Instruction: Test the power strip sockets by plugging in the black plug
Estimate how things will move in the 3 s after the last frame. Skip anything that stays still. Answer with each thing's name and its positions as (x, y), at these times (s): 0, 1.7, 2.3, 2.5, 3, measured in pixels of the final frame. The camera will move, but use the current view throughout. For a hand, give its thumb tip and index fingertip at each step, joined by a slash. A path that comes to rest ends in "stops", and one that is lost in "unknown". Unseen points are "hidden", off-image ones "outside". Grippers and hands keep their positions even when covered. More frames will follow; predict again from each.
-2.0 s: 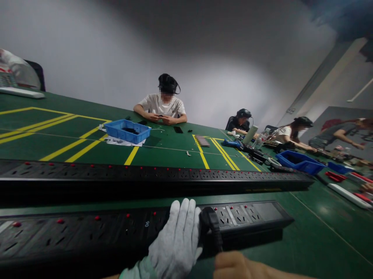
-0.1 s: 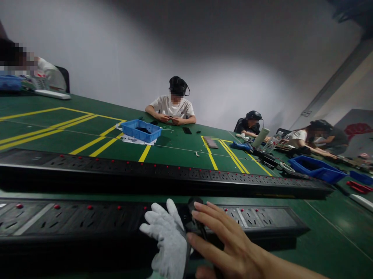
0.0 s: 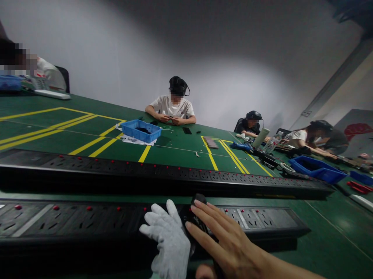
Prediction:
black plug with cable: (198, 206) (198, 203) (200, 205) (200, 207) (199, 214)
left hand: (166, 221)/(171, 204) (183, 223)/(175, 204) (183, 224)/(175, 203) (180, 225)/(175, 204) (183, 221)/(179, 199)
right hand: outside/(192, 224) (201, 203)/(192, 190) (205, 210)/(197, 195) (207, 215)/(198, 200) (198, 278)/(201, 225)

